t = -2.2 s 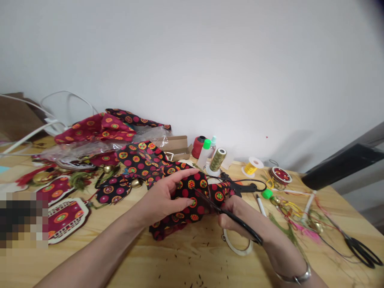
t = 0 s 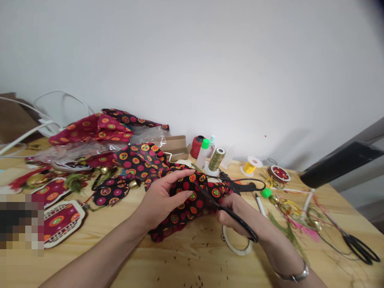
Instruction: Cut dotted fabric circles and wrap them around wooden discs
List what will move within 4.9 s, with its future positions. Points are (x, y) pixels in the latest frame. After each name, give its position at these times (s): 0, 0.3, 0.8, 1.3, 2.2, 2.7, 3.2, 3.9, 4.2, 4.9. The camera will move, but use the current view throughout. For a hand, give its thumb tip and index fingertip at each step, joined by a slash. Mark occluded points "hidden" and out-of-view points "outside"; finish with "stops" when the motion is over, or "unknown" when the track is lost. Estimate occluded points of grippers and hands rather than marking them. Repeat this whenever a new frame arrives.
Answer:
large black-handled scissors: (222, 209) (222, 210) (223, 211) (223, 211) (223, 214) (224, 216) (224, 218) (225, 221) stops
left hand: (193, 191)/(193, 172) (193, 195)/(196, 174) (192, 198)/(198, 177) (193, 200)/(198, 178) (191, 207)/(200, 183) (188, 209)/(201, 186) (187, 213)/(203, 190) (184, 218)/(204, 196) stops
right hand: (218, 220)/(235, 220) (222, 218)/(235, 221) (220, 222)/(234, 220) (217, 224)/(236, 221) (216, 226)/(235, 223) (214, 233)/(236, 225) (212, 238)/(234, 226) (211, 238)/(234, 229) (211, 240)/(236, 229) (210, 242)/(234, 229)

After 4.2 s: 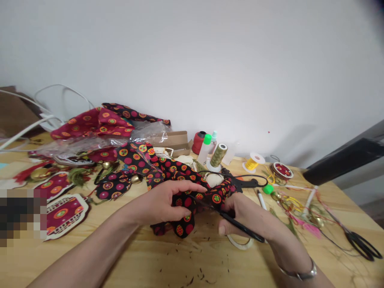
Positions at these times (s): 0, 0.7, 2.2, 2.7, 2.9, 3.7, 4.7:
large black-handled scissors: (226, 216) (226, 218) (224, 218) (223, 219) (223, 219) (224, 227) (195, 263)
large black dotted fabric: (171, 175) (172, 175) (172, 176) (172, 176) (171, 176) (183, 193) (187, 191)
left hand: (186, 212)/(206, 190) (185, 214)/(207, 192) (185, 216)/(208, 192) (185, 215)/(209, 191) (184, 215)/(208, 192) (191, 184)/(188, 162) (194, 178)/(188, 162)
right hand: (213, 235)/(238, 224) (212, 236)/(236, 224) (210, 232)/(228, 225) (209, 234)/(225, 226) (209, 235)/(223, 227) (214, 254)/(236, 237) (196, 236)/(205, 229)

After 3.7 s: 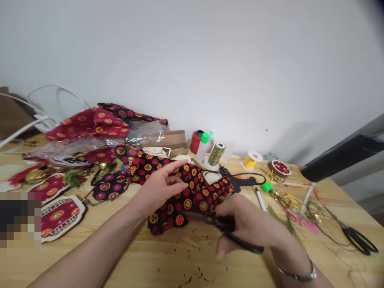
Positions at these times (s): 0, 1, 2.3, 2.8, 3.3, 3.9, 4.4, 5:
large black-handled scissors: (221, 226) (191, 260) (183, 253) stops
large black dotted fabric: (180, 192) (182, 189) hidden hidden (101, 138) stops
black dotted fabric circle: hidden hidden (193, 280) (193, 271) (198, 227) (198, 203) (191, 184) (192, 185)
right hand: (211, 252)/(233, 235) (193, 235)/(202, 227) outside/(205, 281) outside/(202, 273) (200, 231)/(201, 231) (210, 200)/(213, 206) (199, 265)/(202, 251) (241, 217)/(243, 199)

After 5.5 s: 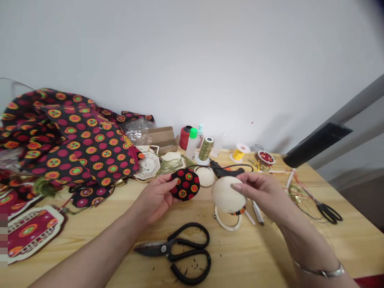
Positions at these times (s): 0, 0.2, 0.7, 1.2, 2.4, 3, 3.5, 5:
black dotted fabric circle: (185, 184) (184, 184) (183, 184) (189, 185) (186, 196) (187, 196) stops
plain wooden disc: (228, 194) (211, 180) (210, 163) (190, 177) (187, 191) (188, 192) stops
left hand: (180, 180)/(186, 174) (178, 178)/(185, 174) (180, 179)/(185, 174) (185, 181)/(188, 176) (177, 175)/(195, 179) stops
right hand: (231, 183)/(236, 188) (217, 168)/(217, 172) (216, 163)/(217, 167) (197, 181)/(195, 182) (194, 186)/(196, 190) (201, 183)/(199, 184) stops

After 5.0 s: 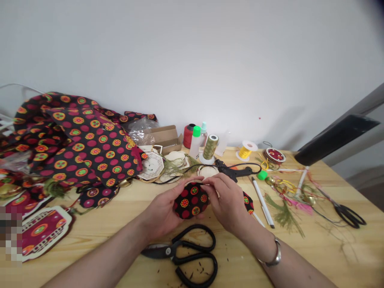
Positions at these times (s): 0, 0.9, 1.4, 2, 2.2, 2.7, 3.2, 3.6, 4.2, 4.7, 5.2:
black dotted fabric circle: (191, 200) (191, 200) (190, 199) (193, 197) (192, 197) (194, 200) (198, 195) (196, 202) (200, 216) (197, 196) (198, 200)
left hand: (187, 182)/(200, 179) (186, 181)/(199, 178) (185, 182)/(199, 178) (192, 192)/(201, 179) (191, 188)/(200, 178) (194, 191)/(203, 181) (201, 198)/(202, 196) (198, 193)/(199, 195) (203, 205)/(203, 210) (197, 191)/(199, 192) (198, 197)/(199, 198)
right hand: (206, 184)/(203, 186) (205, 185)/(202, 185) (205, 186)/(202, 192) (207, 184)/(203, 189) (209, 182)/(205, 186) (199, 187)/(201, 194) (203, 182)/(206, 192) (201, 184)/(207, 196) (201, 184)/(214, 201) (198, 185)/(207, 198) (198, 186)/(209, 199)

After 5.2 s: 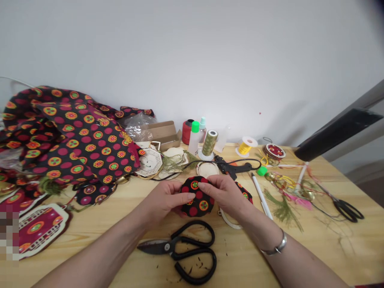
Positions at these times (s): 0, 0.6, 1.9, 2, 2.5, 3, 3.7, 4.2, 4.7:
large black-handled scissors: (178, 248) (178, 248) (178, 248) (178, 248) (178, 248) (175, 247) (218, 168) (209, 184) (208, 185)
black dotted fabric circle: (197, 196) (192, 189) (189, 191) (186, 187) (183, 181) (177, 173) (176, 174) (179, 177) (181, 179)
left hand: (197, 193)/(197, 194) (192, 183)/(194, 182) (195, 189)/(196, 184) (193, 185)/(194, 182) (188, 181)/(189, 177) (179, 176)/(179, 168) (180, 174)/(179, 169) (185, 180)/(184, 173) (188, 181)/(187, 175)
right hand: (197, 182)/(207, 195) (195, 185)/(200, 196) (196, 186)/(206, 198) (195, 182)/(204, 198) (196, 187)/(208, 201) (188, 246)/(192, 240) (209, 187)/(208, 173) (200, 197)/(212, 187) (200, 194)/(215, 188)

